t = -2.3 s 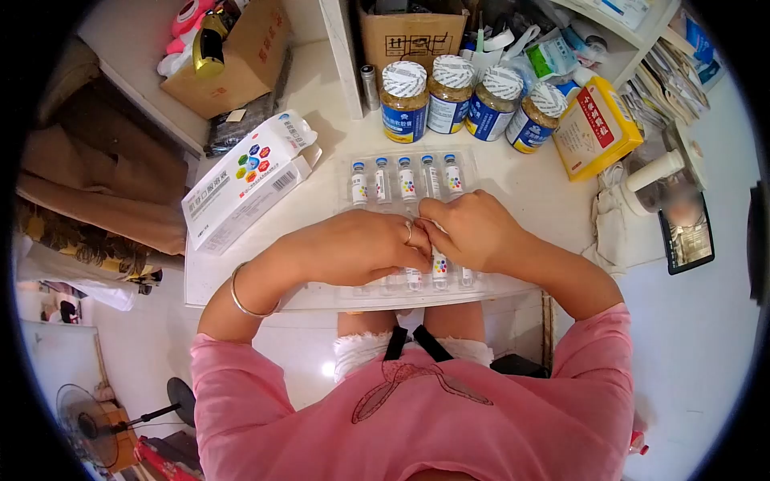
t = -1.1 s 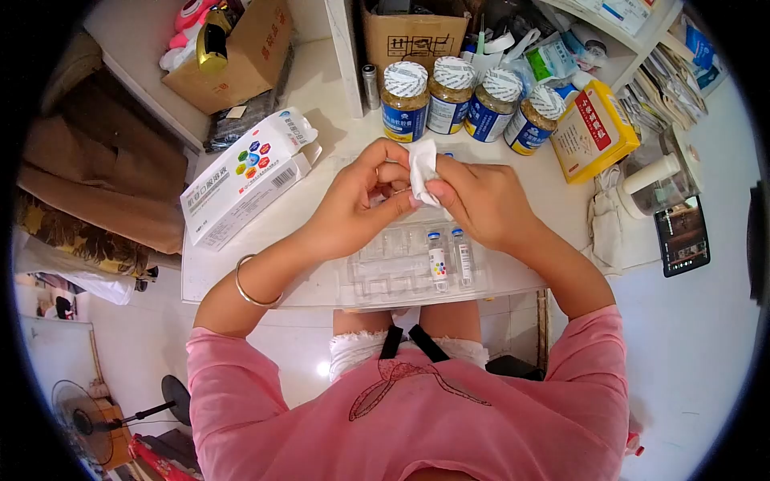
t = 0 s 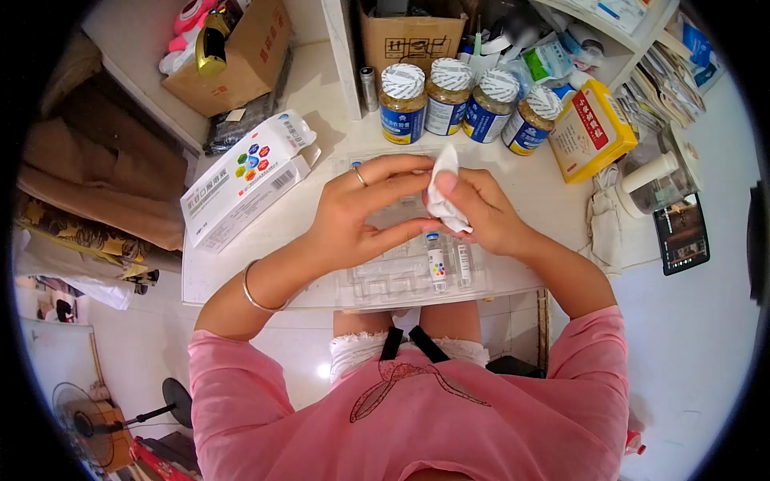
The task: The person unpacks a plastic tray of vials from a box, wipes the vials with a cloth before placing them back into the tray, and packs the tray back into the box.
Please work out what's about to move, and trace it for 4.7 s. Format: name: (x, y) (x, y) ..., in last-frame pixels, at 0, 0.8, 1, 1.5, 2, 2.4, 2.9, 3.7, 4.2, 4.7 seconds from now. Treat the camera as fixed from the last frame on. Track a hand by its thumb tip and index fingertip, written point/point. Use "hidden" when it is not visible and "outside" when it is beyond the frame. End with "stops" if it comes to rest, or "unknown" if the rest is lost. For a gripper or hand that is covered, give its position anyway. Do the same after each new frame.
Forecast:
white wiping cloth: (446, 190) (434, 180) (445, 167) (443, 187) (479, 181) (422, 213) (416, 225) (429, 192) (467, 158) (437, 193)
blue-capped glass vial: hidden (408, 172) (415, 181) (429, 213) (387, 145) (347, 275) (355, 277) (363, 274) stops
blue-capped glass vial: (437, 262) (437, 262) (437, 262) (437, 262) (437, 262) (437, 262) (437, 262) (443, 279) (424, 205) (405, 183)
left hand: (427, 221)/(433, 172) (398, 163)/(388, 146) (404, 177)/(397, 168) (427, 225)/(415, 203) (383, 135)/(391, 140) (349, 286)/(355, 269) (361, 281)/(350, 237) (424, 269)/(445, 261) (422, 227)/(432, 190) (404, 200)/(402, 165)
right hand: (435, 174)/(426, 209) (431, 190)/(418, 146) (431, 192)/(425, 175) (436, 152)/(411, 187) (436, 197)/(430, 161) (413, 232)/(417, 204) (416, 241)/(418, 218) (418, 179)/(423, 199) (492, 132)/(438, 143) (439, 187)/(417, 185)

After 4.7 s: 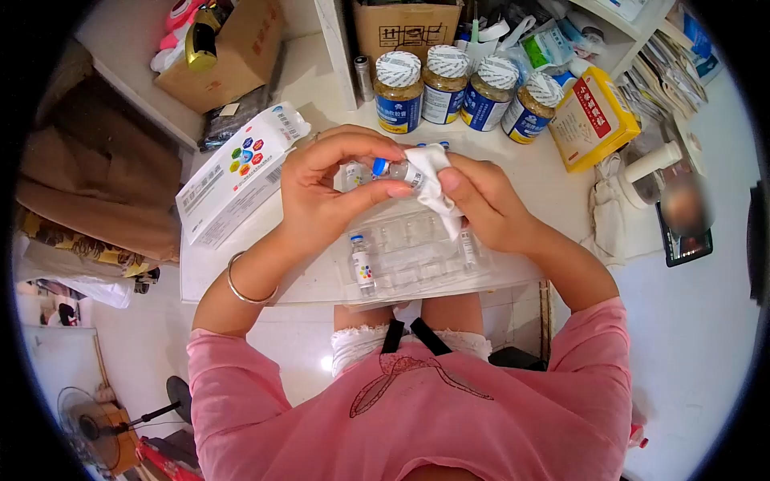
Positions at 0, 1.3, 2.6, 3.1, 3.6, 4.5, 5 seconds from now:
white wiping cloth: (434, 183) (465, 157) (418, 187) (449, 156) (449, 165) (473, 170) (435, 181)
blue-capped glass vial: (401, 172) (425, 163) (414, 158) (410, 152) (417, 178) (428, 166) (406, 161)
left hand: (400, 190)/(397, 154) (415, 183)/(414, 159) (412, 206)/(413, 128) (409, 185)/(414, 135) (411, 192)/(417, 157) (406, 168)/(420, 148) (386, 134)/(392, 161)
right hand: (436, 176)/(414, 174) (450, 145)/(432, 140) (412, 176)/(394, 156) (448, 143)/(419, 126) (440, 156)/(415, 143) (472, 127)/(422, 135) (425, 187)/(400, 134)

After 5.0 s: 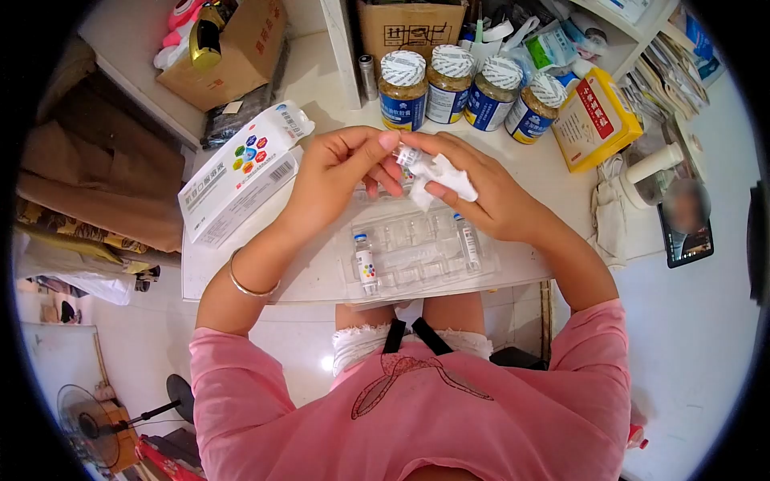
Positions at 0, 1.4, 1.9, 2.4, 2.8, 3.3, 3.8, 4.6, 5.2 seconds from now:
white wiping cloth: (440, 180) (453, 174) (431, 187) (459, 167) (446, 179) (446, 181) (477, 223) (477, 220) (437, 169)
blue-capped glass vial: (411, 160) (423, 164) (410, 177) (393, 212) (383, 252) (389, 258) (387, 263) (395, 259) (395, 259)
blue-capped glass vial: (467, 243) (467, 243) (467, 243) (467, 243) (467, 243) (467, 243) (464, 246) (439, 218) (435, 195)
left hand: (391, 133)/(397, 159) (413, 173)/(388, 171) (409, 172)/(395, 168) (397, 174)/(365, 196) (396, 230)/(358, 225) (404, 244)/(369, 227) (396, 259)/(368, 224) (448, 265)/(433, 236) (434, 222)/(438, 190)
right hand: (430, 186)/(406, 133) (451, 142)/(419, 123) (416, 198)/(391, 167) (436, 165)/(417, 166) (427, 185)/(413, 182) (427, 189)/(420, 183) (475, 242)/(469, 212) (466, 224)/(434, 210) (437, 161)/(418, 144)

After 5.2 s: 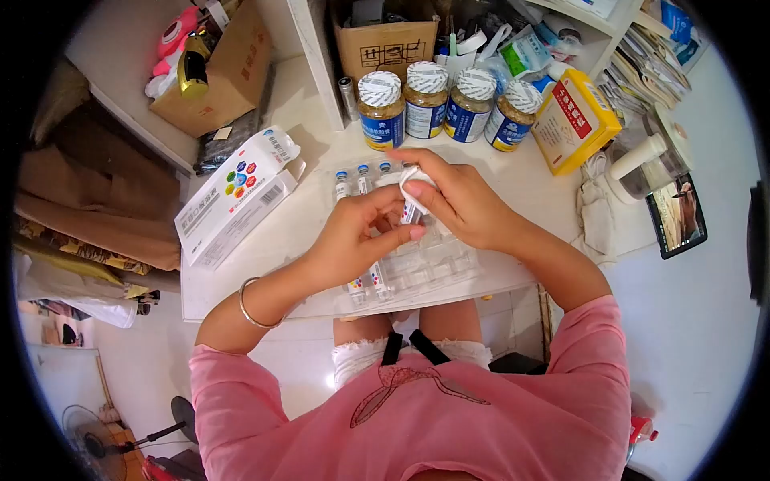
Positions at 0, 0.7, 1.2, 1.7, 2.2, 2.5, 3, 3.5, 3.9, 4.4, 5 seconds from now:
white wiping cloth: (414, 185) (431, 195) (423, 212) (412, 230) (434, 194) (411, 195) (413, 205) (439, 205) (407, 212) (439, 203) (438, 181)
blue-capped glass vial: (410, 210) (409, 176) (402, 178) (395, 180) (411, 189) (394, 189) (398, 197) (401, 204) (406, 214) (412, 225) (404, 268)
left hand: (416, 235)/(418, 204) (410, 209)/(407, 181) (402, 213)/(405, 144) (412, 219)/(394, 145) (395, 205)/(397, 175) (391, 192)/(387, 180) (379, 165)/(385, 183) (391, 202)/(389, 184) (376, 166)/(391, 191) (383, 173)/(392, 204) (405, 234)/(380, 228)
right hand: (413, 178)/(395, 162) (423, 158)/(388, 156) (411, 171)/(393, 164) (389, 212)/(378, 201) (419, 155)/(411, 172) (400, 192)/(407, 178) (417, 203)/(403, 171) (416, 158)/(390, 174) (406, 219)/(388, 172) (414, 185)/(396, 189) (428, 156)/(418, 150)

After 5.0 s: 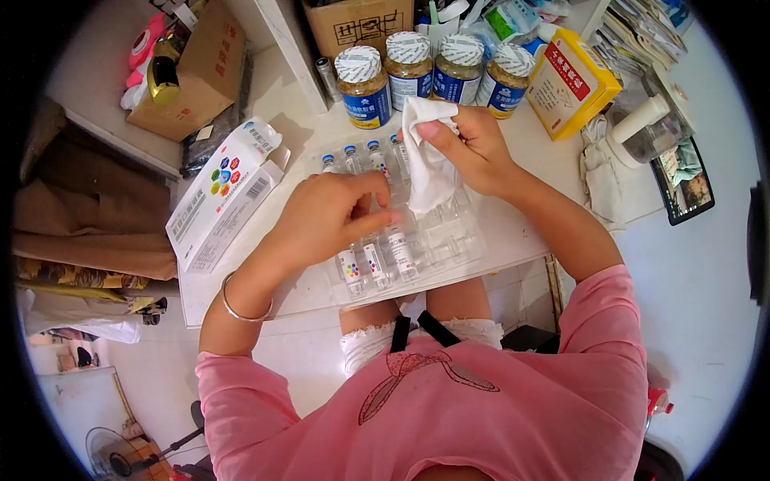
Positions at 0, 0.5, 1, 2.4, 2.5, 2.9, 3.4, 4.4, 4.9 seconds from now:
white medicine box: (224, 195) (224, 195) (224, 195) (224, 195) (224, 195) (224, 195) (224, 195) (224, 195) (218, 210)
white wiping cloth: (428, 154) (429, 154) (494, 148) (522, 187) stops
blue-capped glass vial: (349, 266) (349, 266) (349, 266) (326, 186) hidden hidden hidden hidden (338, 211)
blue-capped glass vial: (374, 260) (374, 260) (374, 260) (348, 178) (349, 176) (337, 186) (365, 201) (363, 208) (363, 208)
blue-capped glass vial: (401, 251) (406, 256) (399, 246) (375, 168) (375, 167) (363, 175) (393, 190) stops
clear plastic vial tray: (403, 247) (403, 247) (403, 247) (380, 171) (381, 169) (373, 175) (395, 193) (387, 203) (387, 203)
clear plastic tray of five vials: (377, 164) (377, 164) (377, 164) (377, 164) (377, 164) (385, 173) (400, 200) (394, 208) (394, 208)
left hand: (399, 215)/(371, 210) (408, 257)/(378, 238) (358, 226)/(334, 208) (352, 200)/(346, 133) (354, 210)/(346, 122) (332, 222)/(338, 131) (359, 242)/(365, 143) (355, 243)/(349, 150) (261, 218)/(219, 146)
right hand: (415, 128)/(404, 123) (416, 129)/(405, 119) (482, 155)/(496, 145) (438, 127)/(455, 137) (432, 125)/(442, 122) (419, 168)/(417, 100) (446, 223)/(388, 141) (435, 221)/(370, 146) (438, 223)/(383, 143)

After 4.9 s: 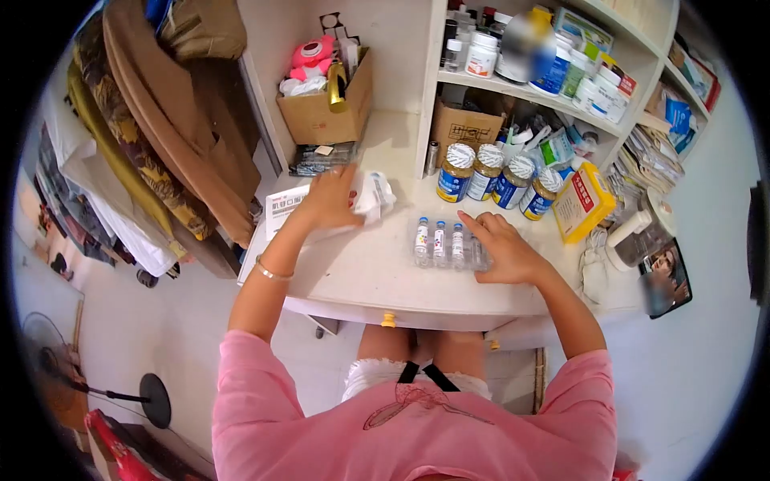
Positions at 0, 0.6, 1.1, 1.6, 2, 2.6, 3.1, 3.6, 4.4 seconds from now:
white medicine box: (325, 207) (351, 253) (349, 249) (356, 248) (368, 245) (379, 252) (408, 239) (458, 224) (458, 214)
blue-capped glass vial: (421, 242) (457, 246) (446, 240) hidden hidden hidden hidden hidden hidden
blue-capped glass vial: (439, 244) (475, 252) (466, 251) (408, 283) hidden hidden hidden hidden hidden
blue-capped glass vial: (457, 245) (490, 256) (482, 259) (424, 286) (427, 266) hidden hidden hidden hidden
clear plastic vial tray: (455, 247) (490, 258) (483, 261) (432, 290) (436, 272) (465, 276) hidden hidden hidden
clear plastic tray of five vials: (458, 251) (491, 264) (485, 268) (438, 297) (442, 278) (462, 283) hidden hidden hidden
left hand: (361, 226)/(349, 165) (396, 273)/(412, 227) (398, 251)/(404, 226) (409, 248)/(412, 227) (407, 265)/(417, 237) (350, 233)/(329, 201) (362, 241)/(338, 218) (429, 227)/(404, 166) (435, 202)/(435, 190)
right hand: (481, 269)/(465, 208) (510, 288)/(503, 224) (496, 296)/(495, 227) (475, 318)/(455, 260) (468, 303)/(462, 244) (468, 285)/(490, 239) (428, 290)/(446, 261) (510, 225)/(498, 221) (493, 203)/(487, 151)

